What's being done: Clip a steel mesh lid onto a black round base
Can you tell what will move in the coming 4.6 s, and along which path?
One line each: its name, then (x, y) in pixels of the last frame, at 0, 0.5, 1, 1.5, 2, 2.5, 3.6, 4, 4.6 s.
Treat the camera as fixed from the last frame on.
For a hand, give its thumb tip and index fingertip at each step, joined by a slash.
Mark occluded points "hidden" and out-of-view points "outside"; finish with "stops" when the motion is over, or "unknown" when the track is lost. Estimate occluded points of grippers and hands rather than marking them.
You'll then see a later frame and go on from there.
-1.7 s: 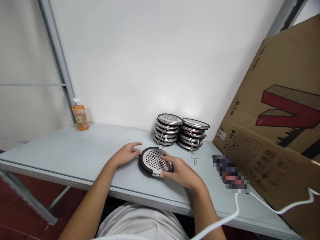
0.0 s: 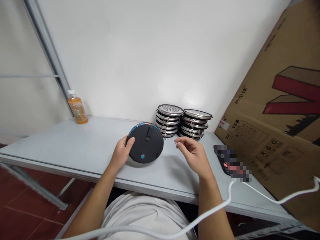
black round base with blue rim: (146, 143) (146, 153) (149, 158) (146, 157) (144, 160) (145, 149) (145, 151) (146, 152) (147, 153)
small metal wire clip: (177, 144) (170, 149) (170, 145) (166, 155) (164, 159) (173, 151) (175, 153) (174, 148) (167, 143)
left hand: (134, 137)/(138, 137) (136, 141)/(142, 140) (137, 143)/(144, 142) (135, 138)/(140, 137) (134, 138)/(138, 139) (135, 137)/(135, 135) (142, 143)/(137, 137) (142, 144)/(138, 138) (143, 145)/(140, 138)
right hand: (178, 144)/(175, 142) (171, 144)/(172, 147) (170, 147)/(172, 148) (165, 154)/(167, 154) (163, 159)/(166, 159) (171, 145)/(172, 147) (176, 156)/(178, 158) (177, 148)/(177, 150) (171, 142)/(171, 143)

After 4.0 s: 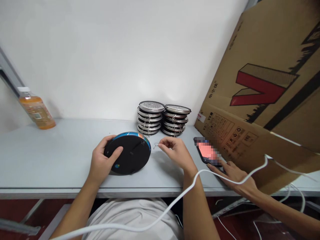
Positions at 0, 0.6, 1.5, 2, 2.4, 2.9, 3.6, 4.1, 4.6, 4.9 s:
black round base with blue rim: (128, 153) (129, 154) (135, 162) stops
small metal wire clip: (157, 145) (148, 142) (151, 140) (153, 133) (143, 135) (143, 134) (144, 134) (144, 132) (143, 136) (143, 135)
left hand: (122, 146)/(118, 139) (123, 146)/(119, 139) (145, 146)/(147, 136) (149, 134)/(153, 133) (142, 133)/(145, 134) (141, 132)/(141, 131) (143, 132)/(145, 132) (143, 132)/(142, 128) (143, 133)/(136, 126) (144, 132)/(137, 124)
right hand: (159, 145)/(160, 148) (152, 141)/(152, 141) (153, 140)/(152, 138) (154, 134)/(153, 136) (143, 140)/(142, 141) (144, 137)/(144, 137) (145, 134)/(144, 132) (146, 132)/(147, 127) (143, 137)/(144, 133) (144, 136)/(143, 137)

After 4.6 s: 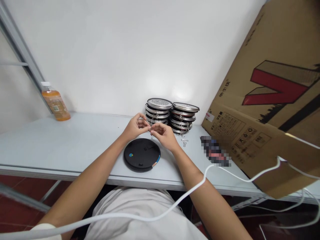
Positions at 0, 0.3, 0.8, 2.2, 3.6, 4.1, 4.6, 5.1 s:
black round base with blue rim: (142, 154) (142, 154) (142, 154) (142, 154) (144, 153) (139, 146) (135, 145) (136, 147)
small metal wire clip: (151, 131) (150, 130) (158, 129) (132, 148) (159, 144) (155, 149) (151, 150) (147, 153)
left hand: (151, 128)/(145, 121) (152, 127)/(145, 120) (151, 126)/(151, 124) (140, 117)/(136, 114) (147, 172)/(148, 146) (139, 149)/(140, 150) (140, 156)/(144, 142) (145, 158)/(144, 144)
right hand: (151, 132)/(152, 129) (152, 131)/(151, 132) (158, 130)/(159, 129) (135, 149)/(133, 150) (160, 145)/(159, 143) (157, 150)/(157, 151) (155, 149)/(152, 151) (149, 152)/(148, 154)

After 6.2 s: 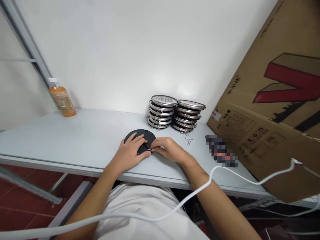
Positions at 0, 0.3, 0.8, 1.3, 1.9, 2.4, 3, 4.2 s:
small metal wire clip: (150, 150) (150, 149) (151, 148) (150, 147) (151, 147) (151, 147) (153, 143) (149, 149)
left hand: (150, 152)/(148, 143) (149, 151)/(147, 143) (151, 150)/(150, 142) (151, 150)/(150, 142) (151, 148)/(150, 142) (150, 148)/(150, 143) (149, 150)/(150, 142) (146, 145)/(150, 146)
right hand: (153, 149)/(150, 152) (153, 148)/(150, 150) (153, 148)/(151, 151) (153, 148)/(151, 150) (153, 147)/(150, 149) (152, 146)/(150, 149) (155, 142)/(154, 144) (152, 148)/(149, 150)

